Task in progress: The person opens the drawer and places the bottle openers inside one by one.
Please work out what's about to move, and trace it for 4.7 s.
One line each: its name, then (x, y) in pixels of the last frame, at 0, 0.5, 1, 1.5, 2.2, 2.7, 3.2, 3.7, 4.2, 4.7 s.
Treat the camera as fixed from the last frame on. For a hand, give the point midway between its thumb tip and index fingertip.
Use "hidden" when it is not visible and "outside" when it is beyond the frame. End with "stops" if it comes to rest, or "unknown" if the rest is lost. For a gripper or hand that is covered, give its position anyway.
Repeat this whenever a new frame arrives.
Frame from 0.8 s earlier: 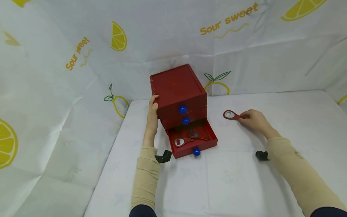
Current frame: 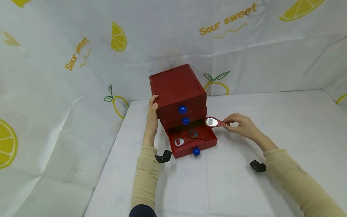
red bottle opener: (216, 123) (200, 133) (198, 139) (196, 143) (196, 143) (196, 143) (196, 143) (196, 143) hidden hidden
red drawer with blue knob: (193, 143) (193, 143) (193, 143) (193, 143) (193, 143) (193, 143) (193, 143) (193, 141) (189, 133) (186, 130)
right hand: (230, 125) (213, 133) (208, 138) (207, 137) (206, 135) (203, 149) (201, 155) (198, 153) (194, 140) (191, 133)

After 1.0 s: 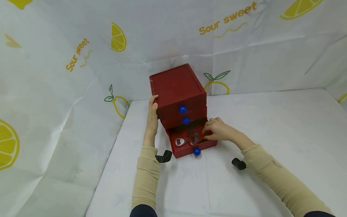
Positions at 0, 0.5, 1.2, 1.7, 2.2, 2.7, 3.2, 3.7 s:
red drawer with blue knob: (194, 143) (194, 143) (194, 143) (194, 143) (194, 143) (193, 141) (190, 133) (186, 129)
right hand: (209, 137) (208, 137) (206, 135) (203, 149) (201, 155) (199, 153) (194, 140) (191, 133)

